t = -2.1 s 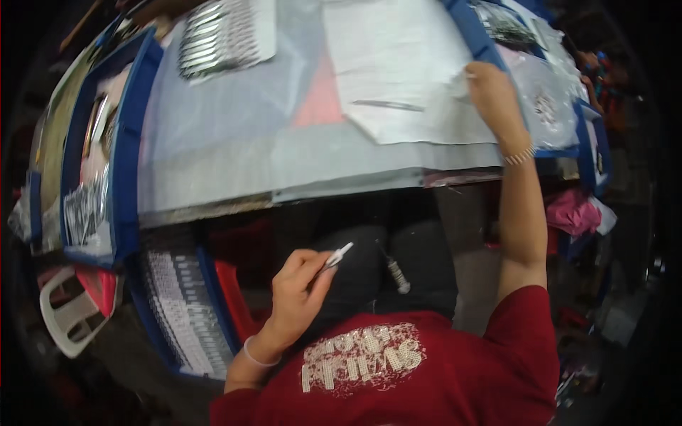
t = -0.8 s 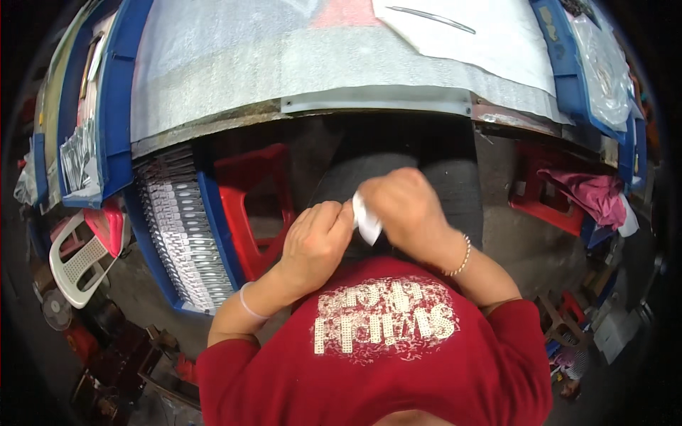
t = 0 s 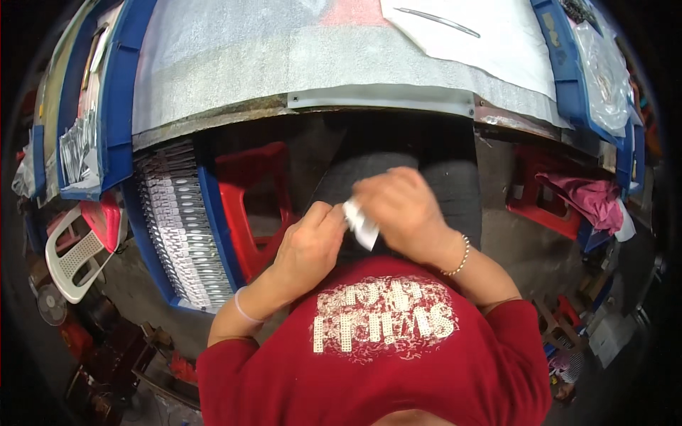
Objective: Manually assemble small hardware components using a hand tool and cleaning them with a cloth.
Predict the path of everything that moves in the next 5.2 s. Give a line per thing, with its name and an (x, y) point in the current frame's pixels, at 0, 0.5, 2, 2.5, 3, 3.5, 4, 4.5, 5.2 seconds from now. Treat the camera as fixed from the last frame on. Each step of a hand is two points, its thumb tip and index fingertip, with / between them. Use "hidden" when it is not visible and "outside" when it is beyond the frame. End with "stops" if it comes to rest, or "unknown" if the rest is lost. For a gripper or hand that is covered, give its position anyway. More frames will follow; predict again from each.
silver drafting compass: (348, 228) (339, 237) (186, 230) (202, 240) (202, 239) hidden hidden hidden hidden
crumpled white cloth: (361, 225) (369, 230) (553, 57) stops
small screwdriver: hidden hidden hidden hidden hidden hidden hidden (403, 211) (419, 207)
left hand: (341, 227)/(346, 212) (331, 237)/(355, 244) (283, 252)/(293, 249) (306, 242)/(310, 244) (313, 241)/(316, 239) (305, 241)/(308, 236) (254, 166)/(252, 145) outside (298, 44)/(313, 30)
right hand: (374, 211)/(368, 200) (384, 221)/(376, 211) (191, 228)/(200, 227) (202, 237)/(202, 231) (200, 238)/(205, 229) (213, 219)/(210, 214) (413, 202)/(418, 177) (398, 211)/(413, 182) (420, 192)/(406, 176)

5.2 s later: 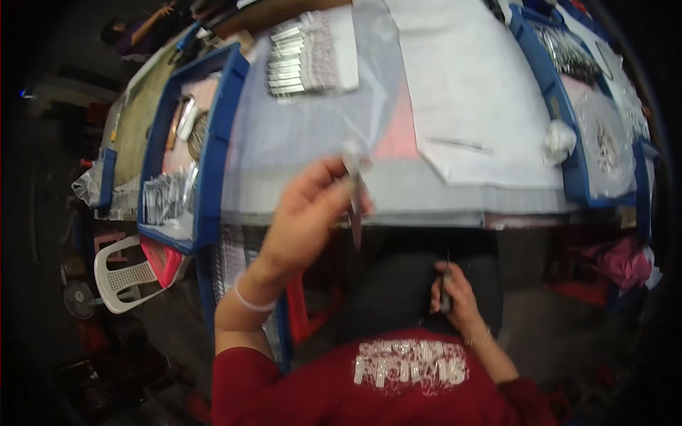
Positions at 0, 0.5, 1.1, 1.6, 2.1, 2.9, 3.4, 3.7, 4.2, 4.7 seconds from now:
silver drafting compass: (354, 190) (398, 286) (400, 288) (406, 284) (402, 283) (400, 281) (401, 283) (400, 281) stops
small screwdriver: (445, 293) (439, 305) (431, 302) (424, 292) (428, 297) (427, 294) (428, 292) (423, 290) (427, 291) (424, 286)
left hand: (350, 184)/(361, 165) (400, 290)/(412, 294) (405, 292)/(408, 300) (409, 289)/(402, 288) (406, 288)/(401, 289) (405, 285)/(405, 297) (405, 289)/(403, 297) (406, 283)/(401, 287) (407, 281)/(403, 282) (406, 280)/(402, 281)
right hand: (446, 281)/(437, 267) (439, 314)/(438, 295) (435, 312)/(432, 294) (430, 307)/(423, 287) (429, 307)/(415, 286) (435, 313)/(430, 293) (434, 299)/(431, 282) (424, 298)/(423, 280) (420, 300)/(414, 282) (422, 293)/(415, 276)

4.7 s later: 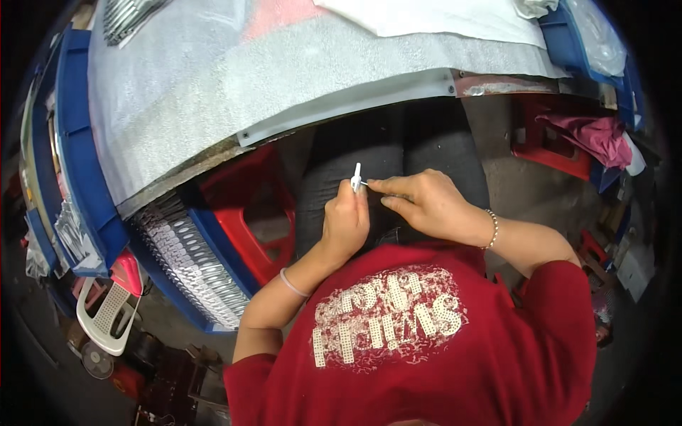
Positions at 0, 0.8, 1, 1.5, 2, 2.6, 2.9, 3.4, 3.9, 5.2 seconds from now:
silver drafting compass: (356, 185) (360, 192) (355, 189) (355, 186) (354, 189) (353, 190) (352, 190) (356, 189) (375, 208) (379, 202)
small screwdriver: (387, 192) (400, 200) (386, 199) (375, 189) (387, 200) (379, 196) (389, 199) (400, 197) stops
left hand: (361, 188)/(357, 190) (367, 196)/(367, 204) (364, 195)/(359, 196) (363, 190)/(357, 192) (363, 193)/(368, 203) (363, 191)/(360, 195) (363, 194)/(363, 197) (365, 195)/(371, 204) (377, 220)/(374, 209) (370, 216)/(372, 205)
right hand: (388, 202)/(371, 182) (409, 207)/(398, 192) (395, 211)/(388, 194) (396, 208)/(377, 189) (408, 222)/(393, 198) (392, 213)/(383, 196) (400, 215)/(372, 191) (400, 210)/(386, 187) (374, 239)/(373, 244) (363, 236)/(373, 248)

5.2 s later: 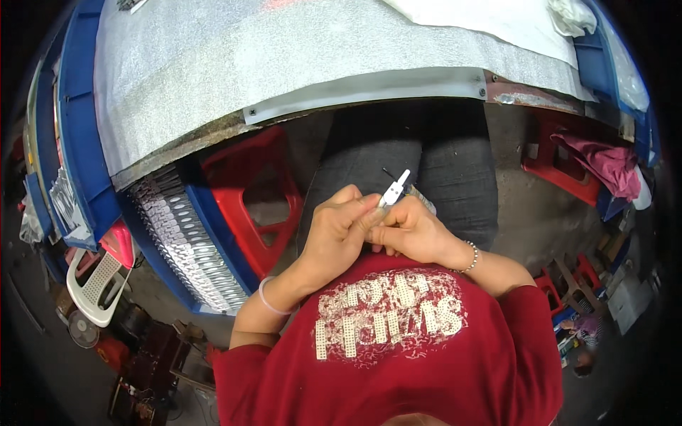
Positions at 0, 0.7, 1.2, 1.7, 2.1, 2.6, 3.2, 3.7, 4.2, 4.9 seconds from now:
silver drafting compass: (388, 199) (384, 207) (378, 188) (372, 199) (370, 207) (368, 210) (345, 205) (367, 195) (370, 192) (366, 186)
small screwdriver: (420, 198) (420, 198) (420, 198) (420, 198) (420, 198) (420, 198) (408, 193) (425, 216) (418, 211) (394, 204)
left hand: (376, 213)/(381, 201) (372, 224)/(375, 214) (364, 204)/(372, 192) (359, 220)/(360, 208) (355, 227)/(358, 216) (357, 228)/(363, 214) (342, 211)/(360, 208) (372, 203)/(384, 204) (375, 201)/(384, 202) (372, 194)/(368, 192)
right hand: (367, 233)/(376, 246) (363, 244)/(371, 255) (357, 221)/(362, 232) (352, 237)/(358, 248) (352, 246)/(360, 257) (353, 248)/(364, 258) (397, 207)/(404, 191) (427, 237)/(421, 199) (429, 226)/(417, 202) (405, 219)/(388, 193)

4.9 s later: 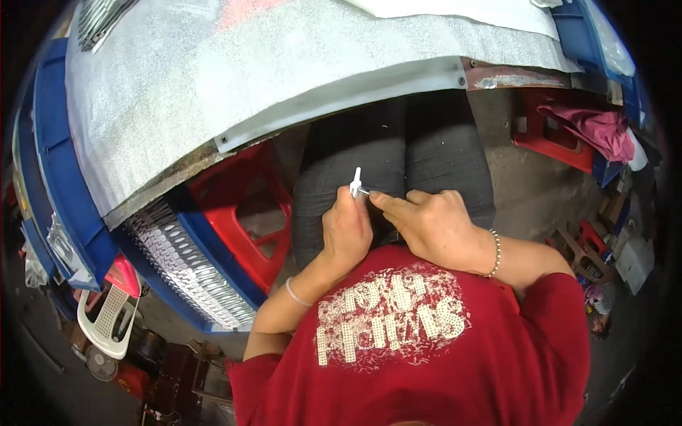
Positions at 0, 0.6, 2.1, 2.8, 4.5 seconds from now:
silver drafting compass: (355, 190) (352, 191) (342, 229) (365, 222) (347, 236)
crumpled white cloth: (546, 3) (546, 3) (546, 3) (405, 187) (363, 209)
small screwdriver: (385, 204) (394, 205) (413, 197) hidden hidden
left hand: (363, 196)/(358, 194) (359, 196)/(367, 200) (330, 202)/(372, 216) (367, 230)/(366, 211) (351, 247)/(345, 241)
right hand: (397, 218)/(377, 194) (412, 225)/(399, 201) (545, 97)/(542, 63) (437, 202)/(433, 189) (389, 214)/(375, 207)

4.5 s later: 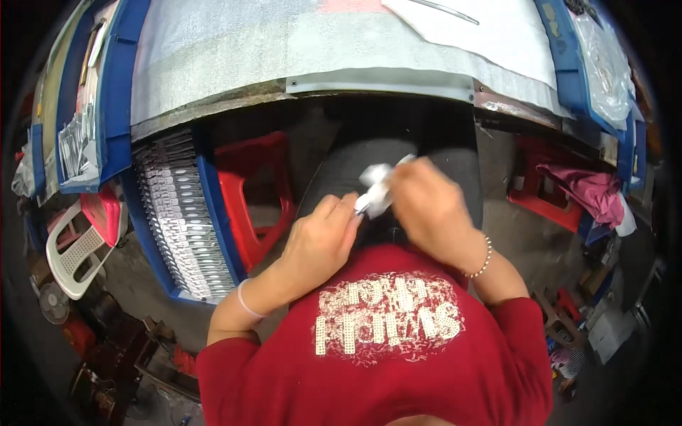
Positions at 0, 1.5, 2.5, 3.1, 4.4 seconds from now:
silver drafting compass: (359, 208) (288, 196) (198, 226) (195, 223) hidden
crumpled white cloth: (378, 187) hidden hidden hidden (553, 42)
left hand: (358, 221)/(354, 215) (289, 198)/(309, 179) (305, 217)/(313, 215) (308, 225)/(317, 222) outside
right hand: (400, 196)/(391, 184) (302, 206)/(300, 203) (198, 220)/(200, 214) (202, 218)/(195, 215) (393, 180)/(401, 165)

